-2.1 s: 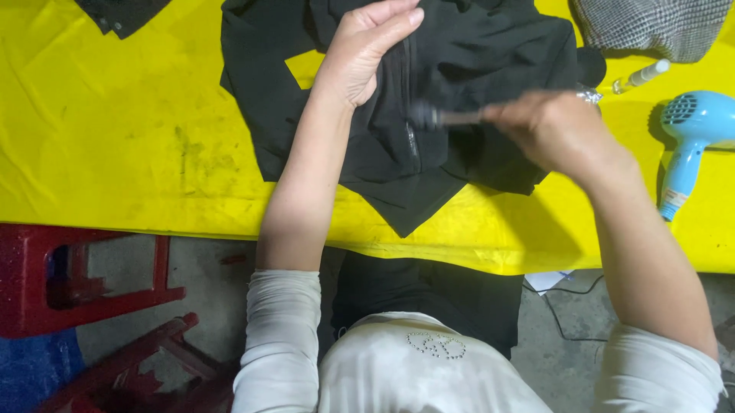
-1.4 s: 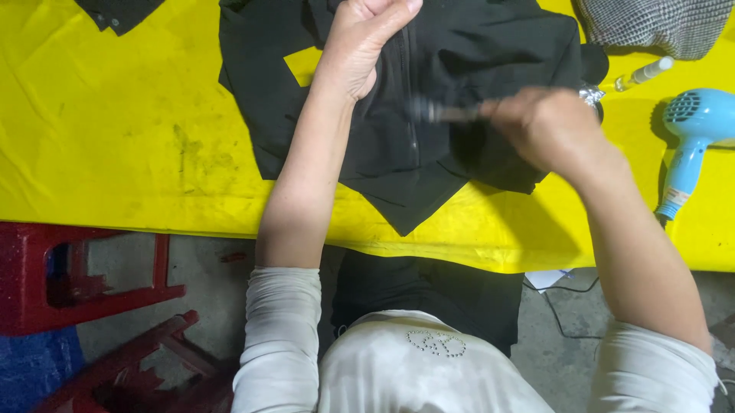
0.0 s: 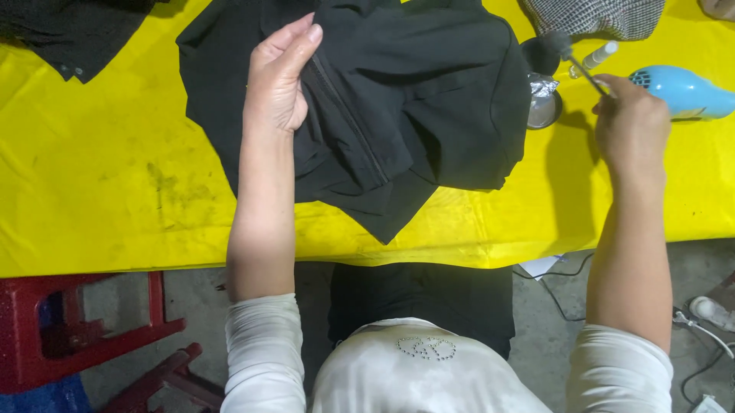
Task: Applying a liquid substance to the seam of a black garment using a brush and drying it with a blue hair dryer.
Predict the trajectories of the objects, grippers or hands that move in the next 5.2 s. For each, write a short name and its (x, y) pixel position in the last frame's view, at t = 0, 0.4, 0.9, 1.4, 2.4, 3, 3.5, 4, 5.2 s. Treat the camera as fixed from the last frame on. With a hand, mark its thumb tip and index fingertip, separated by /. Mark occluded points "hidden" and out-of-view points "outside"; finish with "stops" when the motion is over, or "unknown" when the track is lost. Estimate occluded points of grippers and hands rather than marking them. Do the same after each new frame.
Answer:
black zippered garment: (362, 106) (359, 108) (352, 114) (360, 110) (366, 103) (360, 105) (352, 111) stops
swab-tipped stick brush: (583, 71) (564, 80) (376, 111) (460, 107) (579, 114) (547, 136) stops
small clear spray bottle: (595, 59) (595, 59) (595, 59) (595, 59) (595, 59) (594, 59) (431, 87) (342, 101) (345, 127)
left hand: (319, 34)/(314, 14) (328, 35)/(325, 15) (341, 36)/(341, 14) (326, 31)/(327, 16) (331, 36)/(326, 22) (329, 43)/(325, 25) (343, 45)/(341, 16) (337, 39)/(338, 15) (340, 35)/(341, 12)
right hand: (609, 96)/(598, 78) (600, 103)/(588, 83) (468, 119)/(450, 106) (524, 125)/(514, 109) (579, 148)/(585, 136) (591, 59)/(624, 37) (449, 97)/(439, 61) (364, 105)/(334, 84) (369, 136)/(348, 117)

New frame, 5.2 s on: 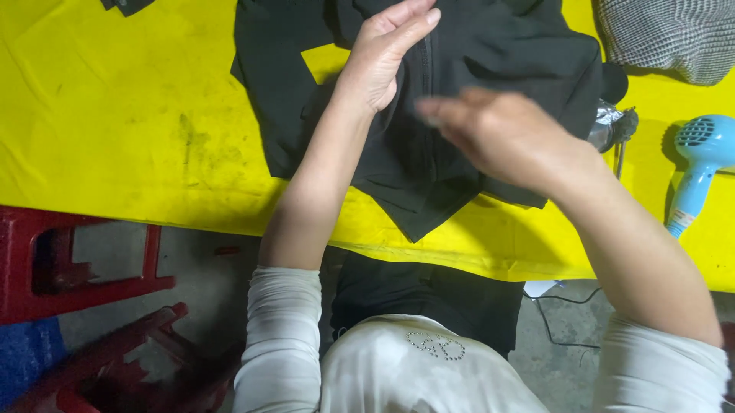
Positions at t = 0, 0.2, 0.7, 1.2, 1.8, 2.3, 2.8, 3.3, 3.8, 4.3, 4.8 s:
black zippered garment: (416, 99) (417, 100) (417, 102) (425, 105) (433, 99) (436, 97) (425, 101) stops
small clear spray bottle: (432, 117) (452, 50) (447, 139) (662, 40) (682, 111) stops
blue hair dryer: (706, 153) (706, 153) (706, 153) (706, 153) (706, 153) (706, 153) (731, 152) (661, 167) (588, 118) stops
left hand: (434, 18)/outside (435, 19)/outside (433, 21)/outside (431, 25)/outside (429, 31)/(427, 8) (433, 45)/(434, 15) (427, 49)/(427, 29) (451, 56)/(451, 33) stops
right hand: (448, 131)/(427, 107) (468, 87)/(451, 47) (465, 146)/(444, 126) (631, 53)/(647, 20) (671, 105)/(690, 81) (700, 172)/outside (703, 197)/(722, 199) (658, 244)/(608, 225) (574, 193)/(550, 161) (579, 200)/(547, 174) (579, 198)/(552, 164)

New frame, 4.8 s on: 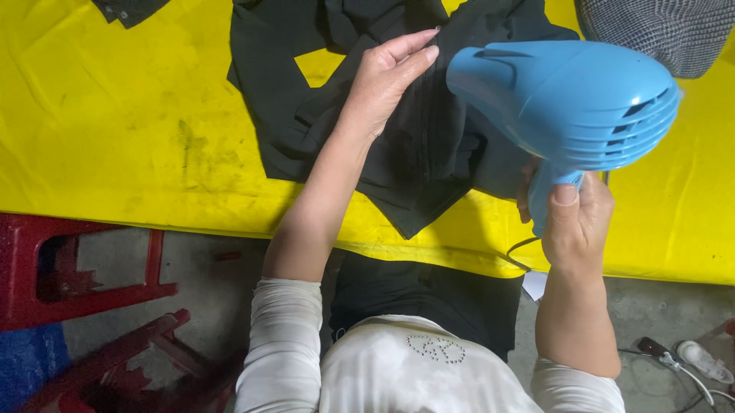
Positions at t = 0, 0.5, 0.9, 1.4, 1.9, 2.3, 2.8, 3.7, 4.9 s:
blue hair dryer: (572, 109) (506, 158) (604, 123) (589, 141) (553, 141) (536, 158) (479, 235) (646, 128) outside
left hand: (437, 54)/(435, 31) (430, 47)/(432, 22) (436, 49)/(437, 26) (437, 40)/(437, 6) (440, 40)/(438, 6) (442, 41)/(441, 7) (449, 43)/(451, 10) (445, 42)/(444, 11) (439, 29)/outside
right hand: (558, 183)/(536, 153) (522, 216)/(517, 192) (569, 199)/(565, 142) (566, 207)/(547, 171) (562, 210)/(542, 198) (553, 230)/(535, 218) (547, 275)/(515, 279) (613, 210)/(577, 179) outside

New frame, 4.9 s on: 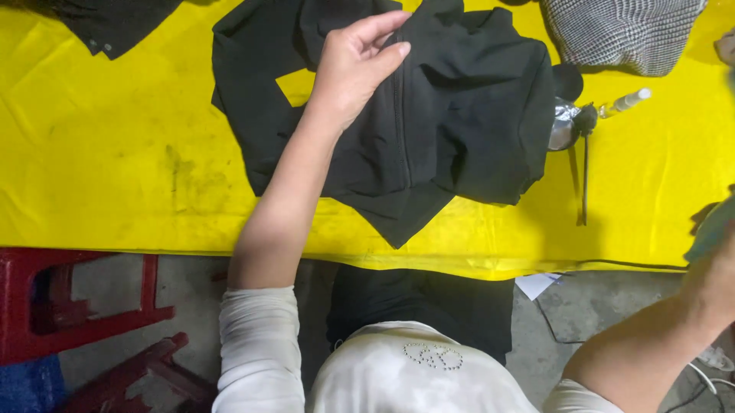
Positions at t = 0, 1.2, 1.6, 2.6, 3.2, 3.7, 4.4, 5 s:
swab-tipped stick brush: (586, 164) (589, 149) (628, 148) (552, 117) (450, 127) (452, 136) (437, 118) (451, 111)
blue hair dryer: (717, 229) (672, 147) stops
left hand: (408, 48)/(406, 13) (417, 49)/(416, 20) (410, 47)/(409, 25) (394, 53)/(396, 36) (407, 75)/(393, 50) (391, 60)/(378, 31) (396, 46)/outside (410, 68)/(387, 25)
right hand: outside/(729, 191) (596, 165)/(600, 166) (628, 177)/(629, 171) (567, 141)/(566, 123) (472, 156)/(462, 131) (485, 171)/(465, 141) (475, 135)/(453, 117) (504, 137)/(483, 113)

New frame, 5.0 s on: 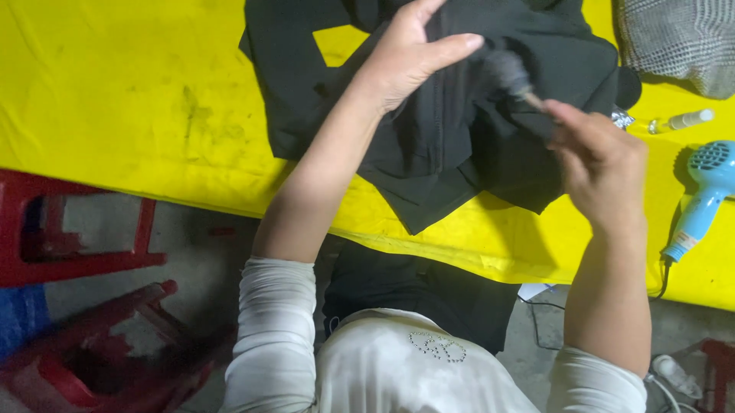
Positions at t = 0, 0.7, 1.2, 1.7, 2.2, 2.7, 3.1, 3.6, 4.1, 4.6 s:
black zippered garment: (434, 96) (457, 100) (466, 88) (450, 95) (449, 95) (449, 92) (448, 89) (444, 92) (442, 93) (449, 91)
swab-tipped stick brush: (532, 99) (531, 121) (549, 141) (500, 135) (505, 133) (525, 127) (521, 125) (530, 120) (516, 113) (548, 105)
left hand: (476, 42)/outside (485, 72)/(485, 21) (516, 90)/(498, 66) (499, 63)/(494, 24) (497, 51)/(483, 1) (500, 46)/outside (497, 45)/(489, 4) (495, 37)/outside (486, 28)/outside (490, 29)/outside
right hand: (561, 137)/(546, 107) (560, 148)/(546, 129) (566, 166)/(561, 149) (523, 162)/(513, 138) (530, 161)/(520, 139) (546, 158)/(537, 132) (539, 152)/(532, 131) (549, 148)/(543, 125) (542, 144)/(535, 122) (567, 127)/(562, 106)

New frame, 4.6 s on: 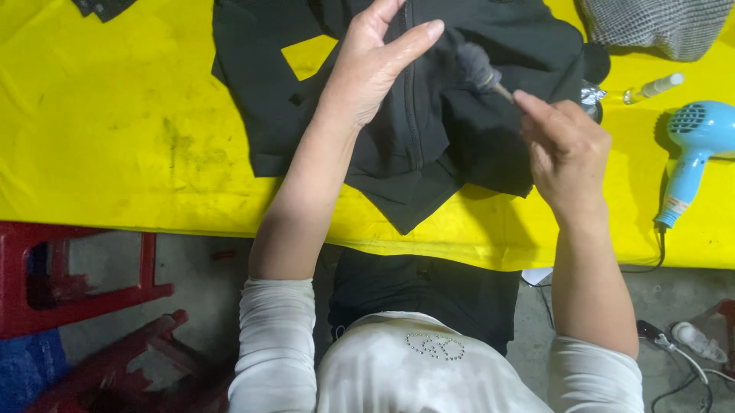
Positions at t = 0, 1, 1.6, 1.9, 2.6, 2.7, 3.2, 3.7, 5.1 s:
swab-tipped stick brush: (506, 94) (453, 89) (430, 101) (434, 104) (654, 115) (641, 135) (624, 149) stops
left hand: (434, 30)/outside (412, 22)/outside (421, 28)/outside (419, 29)/outside (381, 4)/outside (385, 5)/outside (402, 12)/outside (404, 22)/outside (401, 26)/outside
right hand: (529, 113)/(519, 93) (444, 157)/(453, 123) (425, 155)/(429, 122) (427, 176)/(434, 142) (623, 157)/(650, 137) (612, 169)/(627, 153) (602, 160)/(620, 150) (657, 88)/(701, 70) (449, 69)/(424, 23)

